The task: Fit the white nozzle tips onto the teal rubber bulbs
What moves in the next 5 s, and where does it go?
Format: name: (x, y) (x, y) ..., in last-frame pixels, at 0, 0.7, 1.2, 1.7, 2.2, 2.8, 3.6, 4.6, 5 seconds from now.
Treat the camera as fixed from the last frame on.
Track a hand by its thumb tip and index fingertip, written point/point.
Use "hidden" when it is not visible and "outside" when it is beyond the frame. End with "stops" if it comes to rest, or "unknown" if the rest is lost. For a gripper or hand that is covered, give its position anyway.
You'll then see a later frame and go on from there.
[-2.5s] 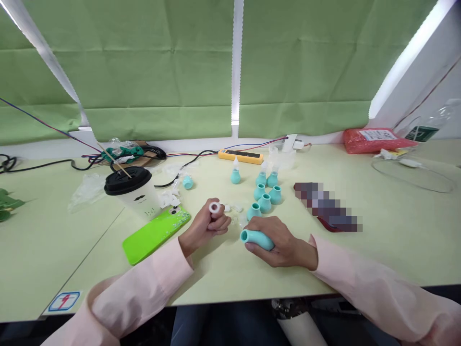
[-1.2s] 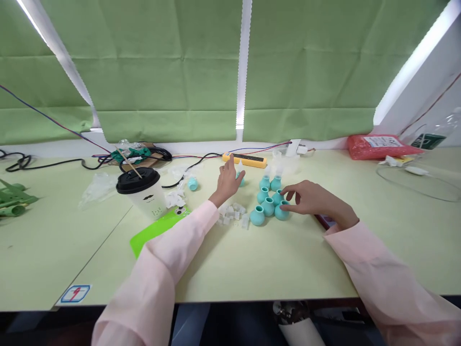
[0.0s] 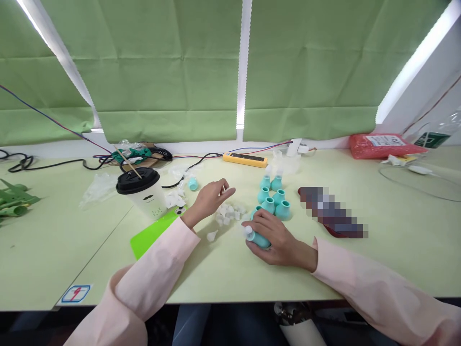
teal rubber bulb: (260, 240) (256, 238) (254, 241) (254, 239) (281, 220) (276, 219) stops
white translucent nozzle tip: (249, 233) (241, 230) (239, 233) (228, 205) (236, 209) (245, 221) (249, 222) (249, 224) (245, 229)
left hand: (235, 189)/(229, 195) (251, 227)/(235, 235) (252, 223)/(229, 232) (231, 195)/(231, 214) (240, 214)/(239, 214) (244, 226)/(247, 219) (239, 227)/(241, 227) (241, 227)/(242, 230) (234, 209)/(234, 216)
right hand: (250, 242)/(241, 230) (246, 241)/(244, 234) (243, 249)/(243, 241) (247, 243)/(246, 233) (282, 219)/(286, 221) (258, 227)/(255, 208) (248, 225)/(246, 221) (247, 228)/(245, 223) (247, 235)/(243, 227)

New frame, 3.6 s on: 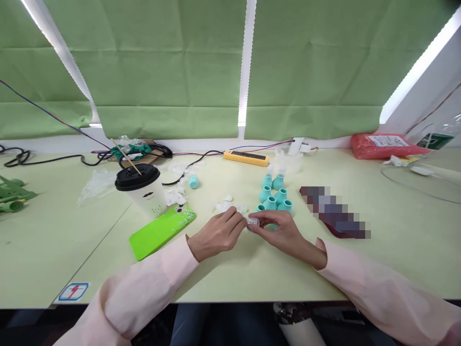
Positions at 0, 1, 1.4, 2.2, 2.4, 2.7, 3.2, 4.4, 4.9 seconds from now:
teal rubber bulb: (194, 182) (194, 182) (194, 182) (192, 179) (191, 178) (244, 204) (262, 245) (264, 226) (259, 229)
white translucent nozzle tip: (253, 222) (252, 224) (249, 229) (243, 235) stops
white translucent nozzle tip: hidden hidden hidden hidden hidden (253, 177) (246, 228) (247, 214) (247, 216)
left hand: (242, 226)/(243, 226) (243, 226)/(244, 229) (236, 208)/(236, 215) (204, 183)/(206, 174) (200, 183)/(202, 180) (239, 215)/(245, 210) (245, 219)/(237, 231) (251, 224)/(248, 227) (246, 223)/(244, 227)
right hand: (251, 225)/(248, 220) (249, 228)/(247, 222) (249, 235)/(246, 227) (244, 240)/(242, 233) (245, 239)/(242, 231) (253, 235)/(258, 201) (257, 253)/(250, 251) (255, 232)/(256, 216) (255, 226)/(245, 220)

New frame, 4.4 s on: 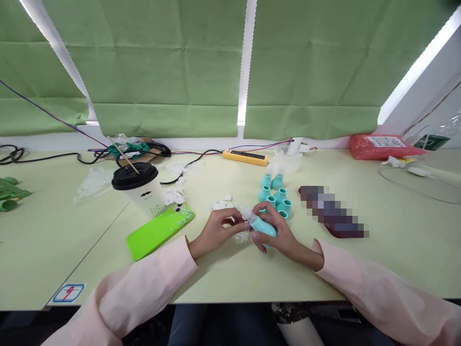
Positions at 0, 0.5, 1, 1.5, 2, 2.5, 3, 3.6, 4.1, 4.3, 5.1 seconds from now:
teal rubber bulb: (263, 227) (258, 229) (260, 228) (261, 225) (258, 229) (255, 241) (309, 179) (296, 199) stops
teal rubber bulb: (267, 181) (267, 181) (267, 181) (267, 181) (267, 181) (267, 181) (267, 181) (267, 181) (267, 181) (266, 181) (244, 247)
teal rubber bulb: (277, 182) (277, 182) (277, 182) (277, 182) (277, 182) (277, 182) (277, 182) (277, 182) (277, 182) (276, 183) (260, 238)
white translucent nozzle tip: (246, 214) (246, 216) (247, 214) (250, 212) (240, 221) (236, 238) (236, 219) hidden hidden hidden hidden
white translucent nozzle tip: hidden hidden hidden hidden hidden hidden hidden (269, 168) (269, 168) (270, 167) (252, 229)
white translucent nozzle tip: hidden hidden hidden hidden hidden hidden hidden (280, 168) (276, 180) (274, 186) (263, 219)
left hand: (250, 225)/(247, 227) (245, 223)/(243, 227) (241, 222)/(242, 220) (232, 210)/(234, 212) (232, 209)/(235, 209) (243, 217)/(228, 239) (242, 223)/(232, 218) (240, 224)/(233, 218) (253, 248)/(260, 225) (246, 234)/(257, 220) (240, 215)/(243, 200)
right hand: (254, 232)/(255, 216) (254, 226)/(244, 221) (251, 224)/(248, 218) (257, 215)/(251, 220) (245, 230)/(244, 223) (243, 253)/(243, 241) (295, 180)/(296, 175) (284, 181)/(288, 164) unknown

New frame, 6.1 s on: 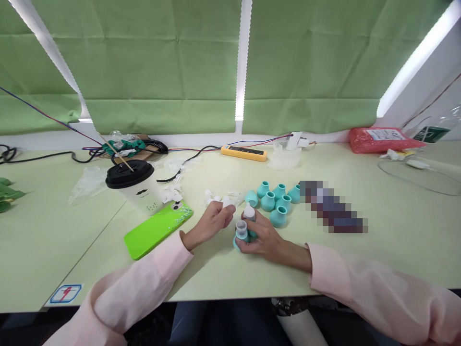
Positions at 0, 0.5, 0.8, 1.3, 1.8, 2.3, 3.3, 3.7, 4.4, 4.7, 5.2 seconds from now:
teal rubber bulb: (241, 239) (252, 240) (249, 239) (247, 238) (253, 215) (254, 205) (253, 212) stops
teal rubber bulb: (252, 232) (260, 228) (257, 234) (258, 233) (268, 215) (270, 203) (266, 217) (266, 219) (262, 228) stops
white translucent nozzle tip: (241, 228) (246, 228) (239, 229) (237, 232) (224, 201) (229, 203) (245, 207) (243, 210) (244, 211) (244, 211) (241, 215)
white translucent nozzle tip: (249, 212) (250, 207) (246, 214) (246, 213) (265, 193) (259, 181) (259, 193) (255, 191) (251, 194) stops
left hand: (234, 207)/(224, 222) (237, 212)/(231, 210) (250, 226)/(236, 240) (246, 217)/(234, 236) (222, 190)/(220, 207) (236, 206)/(230, 200) (235, 215)/(245, 210) (236, 214)/(243, 214) (237, 215)/(240, 215) (237, 214)/(238, 216) (233, 211)/(242, 217)
right hand: (240, 237)/(240, 233) (246, 234)/(251, 235) (242, 241)/(241, 238) (240, 242)/(247, 244) (247, 218)/(245, 209) (250, 208)/(247, 201) (243, 215)/(241, 204) (244, 213)/(245, 219) (245, 210)/(248, 221) (245, 211)/(247, 221) (246, 216)/(246, 223)

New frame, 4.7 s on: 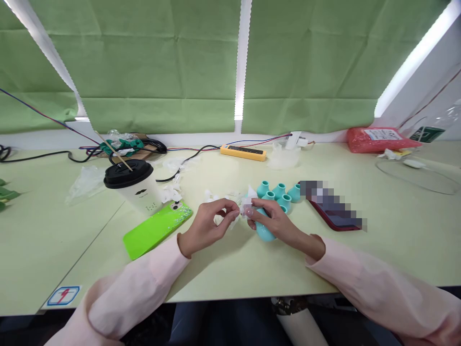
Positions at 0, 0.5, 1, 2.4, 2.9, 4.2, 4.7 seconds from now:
teal rubber bulb: (265, 227) (265, 229) (258, 210) (252, 245) (254, 225) (258, 222) (257, 222)
white translucent nozzle tip: (251, 194) (250, 195) (247, 202) (242, 228) (243, 218) (243, 213) (244, 211)
left hand: (238, 214)/(239, 216) (234, 210)/(243, 217) (227, 203)/(228, 203) (224, 191)/(216, 212) (226, 203)/(230, 197) (234, 220)/(242, 216) (236, 216)/(239, 217)
right hand: (246, 211)/(248, 221) (247, 215)/(247, 223) (245, 215)/(240, 208) (244, 242)/(233, 243) (242, 230)/(243, 210) (247, 220)/(254, 218) (248, 221)/(253, 219)

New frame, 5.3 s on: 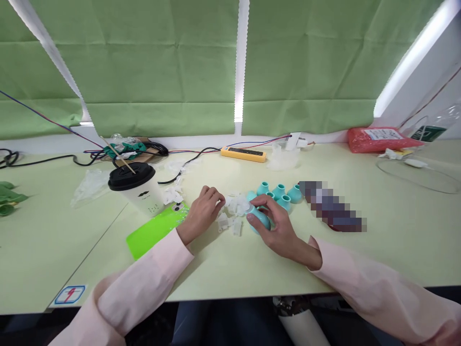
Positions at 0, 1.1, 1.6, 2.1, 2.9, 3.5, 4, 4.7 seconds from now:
teal rubber bulb: (259, 221) (252, 245) (283, 191) (258, 230) (260, 230) (263, 225) stops
white translucent nozzle tip: (249, 209) (211, 209) (214, 200) hidden hidden hidden hidden hidden
left hand: (225, 202)/(225, 204) (224, 203)/(212, 222) (218, 197)/(221, 190) (211, 190)/(215, 186) (225, 205)/(232, 201) (219, 235)/(227, 232) (217, 230)/(224, 231) (224, 233)/(232, 233)
right hand: (250, 217)/(251, 210) (243, 251)/(247, 239) (280, 192)/(279, 183) (262, 229)/(252, 223) (268, 227)/(265, 226) (242, 240)/(232, 236) (239, 243)/(232, 246) (240, 241)/(236, 240)

